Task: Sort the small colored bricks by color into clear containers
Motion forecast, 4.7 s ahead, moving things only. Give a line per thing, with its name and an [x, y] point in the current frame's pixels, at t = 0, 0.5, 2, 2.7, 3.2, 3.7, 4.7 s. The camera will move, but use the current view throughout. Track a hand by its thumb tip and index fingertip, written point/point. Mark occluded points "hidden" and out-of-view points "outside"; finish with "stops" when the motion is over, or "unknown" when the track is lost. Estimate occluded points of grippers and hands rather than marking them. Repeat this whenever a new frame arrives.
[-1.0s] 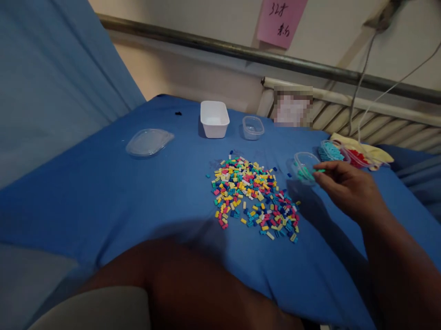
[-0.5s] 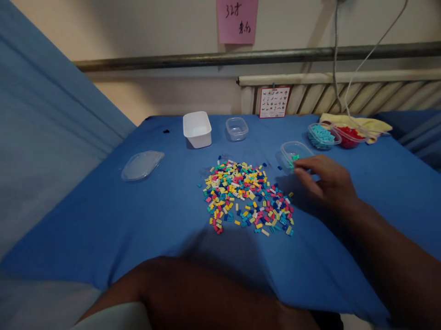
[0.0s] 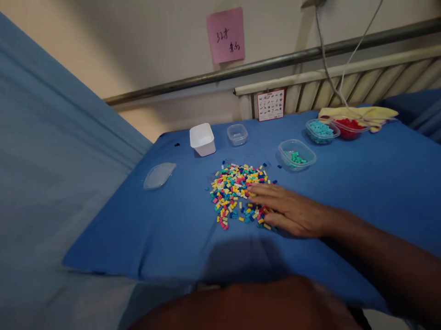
pile of small multicolored bricks: [241, 193] [251, 193] [249, 189] [252, 190] [252, 190] [251, 190] [250, 193]
left hand: outside [252, 195]/[241, 172] [271, 183]/[262, 168] [268, 210]/[257, 184] [282, 213]/[268, 184] [286, 222]/[273, 188] [326, 273]/[319, 271]
right hand: [265, 217]/[247, 198] [269, 192]/[258, 182] [281, 185]/[269, 178] [285, 185]/[270, 181] [286, 200]/[283, 204] [286, 183]/[283, 186] [282, 180]/[276, 179]

